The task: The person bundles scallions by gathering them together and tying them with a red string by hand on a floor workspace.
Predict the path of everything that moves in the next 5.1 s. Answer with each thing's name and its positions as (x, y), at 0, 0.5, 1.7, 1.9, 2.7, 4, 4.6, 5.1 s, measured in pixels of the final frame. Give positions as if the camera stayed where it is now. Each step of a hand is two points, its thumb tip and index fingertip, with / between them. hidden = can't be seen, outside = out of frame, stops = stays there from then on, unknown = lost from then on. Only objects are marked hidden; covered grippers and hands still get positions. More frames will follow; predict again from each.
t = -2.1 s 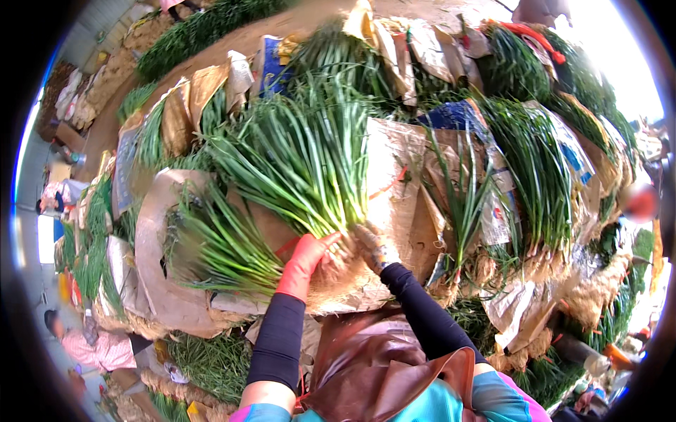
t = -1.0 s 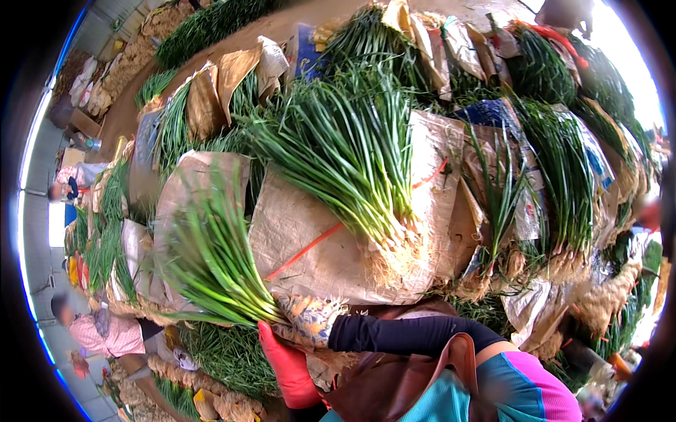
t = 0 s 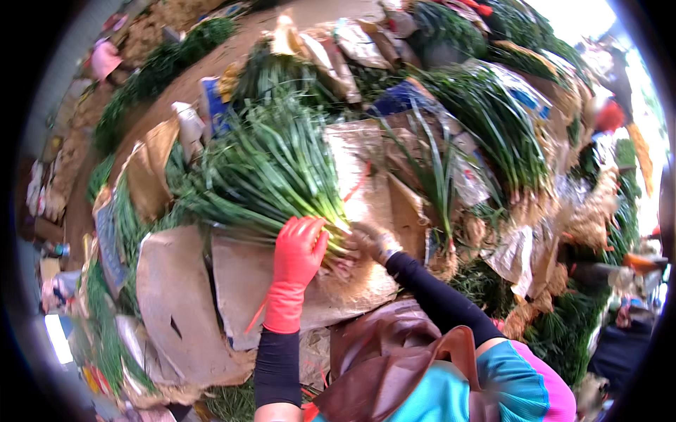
bunch of long scallions with pale roots: (440, 190) (437, 194) (428, 197) (425, 195) (498, 180) (505, 178) (510, 182) (511, 186)
left hand: (324, 236)/(320, 224) (334, 230)/(334, 216) (424, 240)/(418, 242) (422, 243)/(414, 243) (487, 211)/(487, 211) (487, 217)/(493, 222) (490, 218)/(495, 221) (499, 217)/(501, 210)
right hand: (350, 234)/(346, 226) (446, 247)/(452, 244) (446, 283)/(440, 279) (483, 275)/(481, 274) (506, 216)/(501, 218) (501, 222)/(497, 226) (489, 191)/(473, 189) (504, 230)/(487, 229)

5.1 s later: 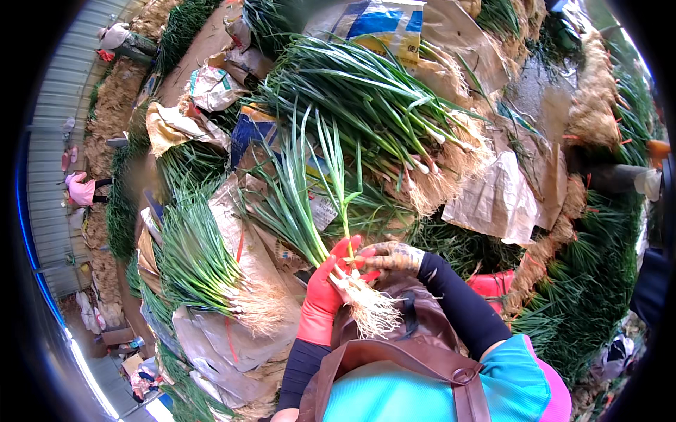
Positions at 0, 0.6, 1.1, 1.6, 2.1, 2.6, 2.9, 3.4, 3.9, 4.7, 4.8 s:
bunch of long scallions with pale roots: (313, 227) (324, 220) (319, 221) (323, 215) (307, 227) (319, 211) (339, 197) (329, 201) (315, 202) (311, 188) (315, 195)
left hand: (332, 257)/(347, 239) (350, 253)/(367, 248) (352, 244)/(358, 230) (363, 253)/(366, 256) (324, 260)/(324, 243) (344, 245)/(358, 239) (365, 235)/(378, 234) (355, 234)/(370, 236) (344, 235)/(356, 230) (336, 214)/(344, 216) (336, 222)/(346, 224)
right hand: (367, 257)/(358, 251) (372, 262)/(371, 263) (401, 250)/(406, 227) (342, 216)/(349, 214) (396, 247)/(400, 243) (402, 188)/(409, 186) (378, 202)/(386, 202) (384, 220)/(386, 218) (390, 235)/(392, 230) (368, 185)/(364, 197) (372, 175)/(366, 183)

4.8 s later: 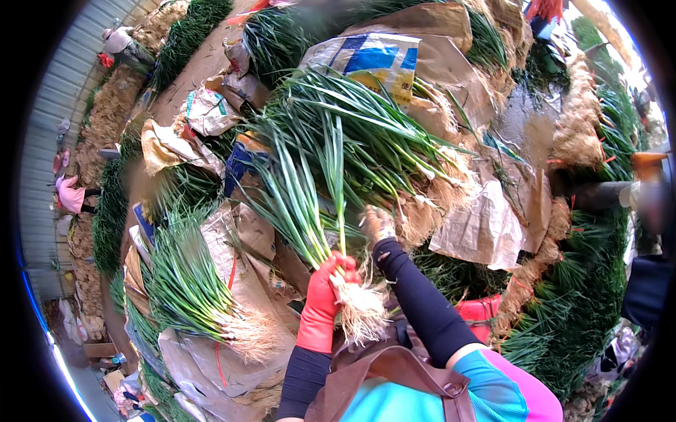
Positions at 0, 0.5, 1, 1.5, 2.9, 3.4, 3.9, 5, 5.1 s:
bunch of long scallions with pale roots: (311, 227) (270, 231) (220, 247) (271, 269) (277, 272) (271, 272) (279, 282) stops
small handful of untrimmed scallions: hidden (347, 218) (322, 215) (315, 218) (324, 254) stops
left hand: (331, 253)/(340, 255) (286, 266)/(293, 256) (233, 288)/(231, 264) (306, 298)/(321, 287) (309, 300)/(328, 290) (296, 298)/(306, 290) (301, 318)/(305, 305) (295, 319)/(297, 310) (300, 318)/(302, 310)
right hand: (363, 207)/(357, 215) (362, 266)/(362, 256) (352, 217)/(363, 196) (353, 265)/(362, 264) (370, 307)/(366, 295) (368, 307)/(360, 294) (297, 267)/(296, 268) (312, 302)/(308, 304) (309, 304)/(310, 306)

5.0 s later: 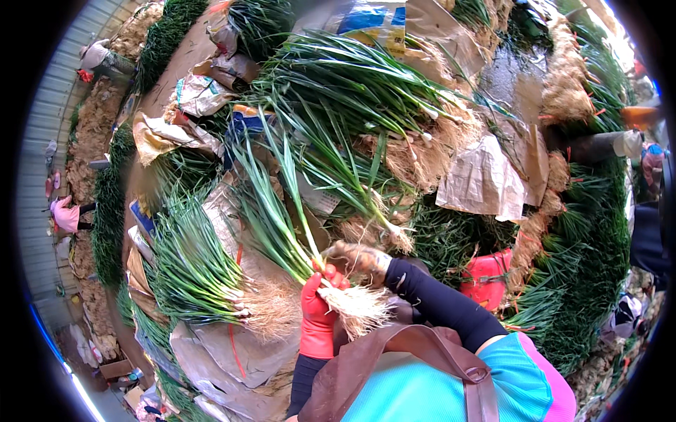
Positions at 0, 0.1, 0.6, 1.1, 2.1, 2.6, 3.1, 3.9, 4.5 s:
bunch of long scallions with pale roots: (287, 241) (289, 240) (290, 238) (280, 238) (267, 234) (296, 240) (291, 236) (254, 220) (308, 206)
small handful of untrimmed scallions: (346, 184) (346, 184) (346, 184) (347, 186) (333, 167) stops
left hand: (315, 277)/(316, 266) (319, 276)/(321, 267) (328, 270)/(327, 260) (302, 264)/(310, 243) (291, 267)/(298, 263) (325, 274)/(336, 262) (325, 274)/(334, 262) (285, 259)/(290, 247) (341, 239)/(351, 221)
right hand: (330, 257)/(326, 261) (327, 260)/(328, 263) (331, 249)/(332, 255) (381, 231)/(394, 222) (379, 279)/(384, 276) (356, 262)/(362, 259) (337, 238)/(340, 240) (394, 191)/(397, 185) (363, 196)/(362, 200)

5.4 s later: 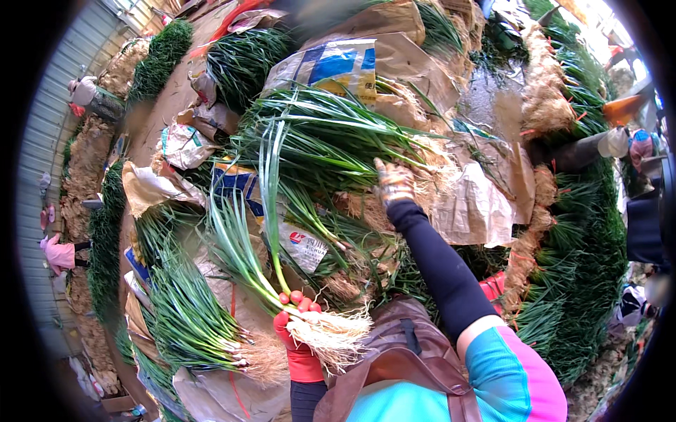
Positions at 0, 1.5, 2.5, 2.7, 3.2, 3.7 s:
bunch of long scallions with pale roots: (257, 269) (277, 279) (237, 292) (217, 308) (224, 318) (263, 300)
large handful of untrimmed scallions: hidden hidden (299, 170) (268, 226) (273, 232) (275, 238)
left hand: (283, 316)/(282, 302) (305, 317)/(313, 298) (261, 334)/(259, 301) (245, 342)/(240, 314) (246, 355)/(251, 321) (289, 331)/(296, 317)
right hand: (376, 182)/(374, 174) (361, 274)/(362, 268) (341, 194)/(348, 187) (330, 242)/(332, 209) (331, 263)/(330, 249) (329, 287)/(328, 291)

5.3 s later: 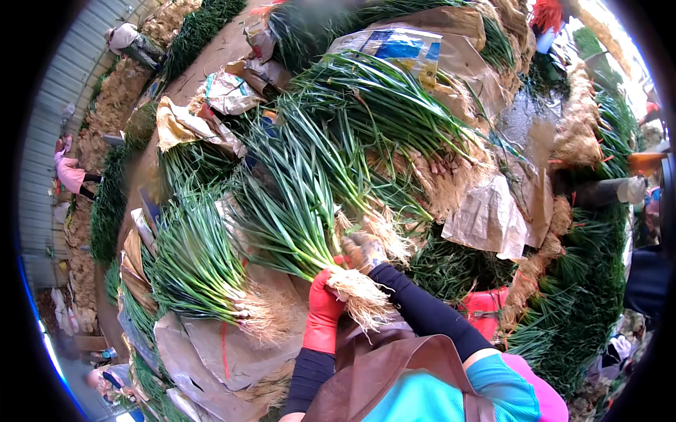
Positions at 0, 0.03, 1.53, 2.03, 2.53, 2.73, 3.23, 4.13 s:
bunch of long scallions with pale roots: (299, 232) (301, 232) (283, 236) (292, 242) (306, 243) (292, 240) (275, 242) (307, 236)
large handful of untrimmed scallions: (343, 177) (343, 177) (343, 177) (343, 177) (343, 177) (343, 177) (350, 177) (366, 179)
left hand: (324, 274)/(338, 262) (323, 274)/(337, 261) (303, 277)/(322, 253) (312, 287)/(335, 262) (326, 285)/(342, 269) (307, 289)/(327, 270) (289, 287)/(302, 261) (328, 276)/(353, 256)
right hand: (347, 239)/(352, 236) (351, 235)/(356, 232) (400, 266)/(407, 258) (364, 290)/(365, 284) (350, 250)/(353, 247) (356, 222)/(353, 213) (361, 208)/(374, 200) (418, 236)/(417, 227)

